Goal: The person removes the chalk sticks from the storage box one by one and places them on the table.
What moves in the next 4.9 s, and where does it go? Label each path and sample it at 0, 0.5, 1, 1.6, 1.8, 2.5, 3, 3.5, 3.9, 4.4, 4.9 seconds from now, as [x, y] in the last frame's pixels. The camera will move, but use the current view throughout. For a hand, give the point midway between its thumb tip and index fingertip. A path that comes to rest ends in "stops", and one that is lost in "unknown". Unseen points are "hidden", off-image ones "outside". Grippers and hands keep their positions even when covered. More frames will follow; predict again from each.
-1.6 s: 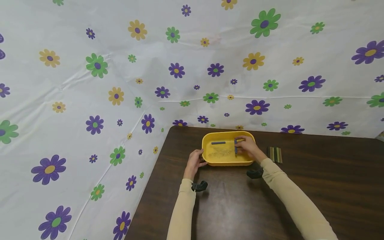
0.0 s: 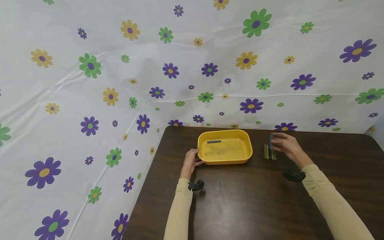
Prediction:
blue chalk stick: [271, 141] [279, 151] [279, 152] stops
right hand: [272, 137] [282, 146] [282, 148] [284, 146] [284, 145] [266, 137] [245, 138] [227, 141] [218, 140] [212, 142] [212, 145]

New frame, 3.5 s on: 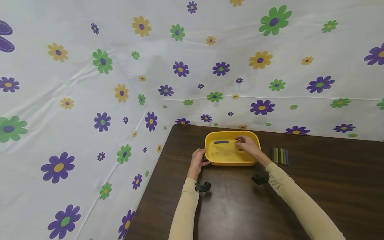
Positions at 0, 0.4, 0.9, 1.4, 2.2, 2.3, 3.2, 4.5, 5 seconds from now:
blue chalk stick: [221, 142] [221, 142] [221, 142] [218, 144] [219, 148] [218, 147] [240, 135] [289, 142] [295, 155]
right hand: [236, 142] [226, 140] [221, 142] [220, 146] [216, 142] [217, 141] [240, 129] [288, 136] [297, 149]

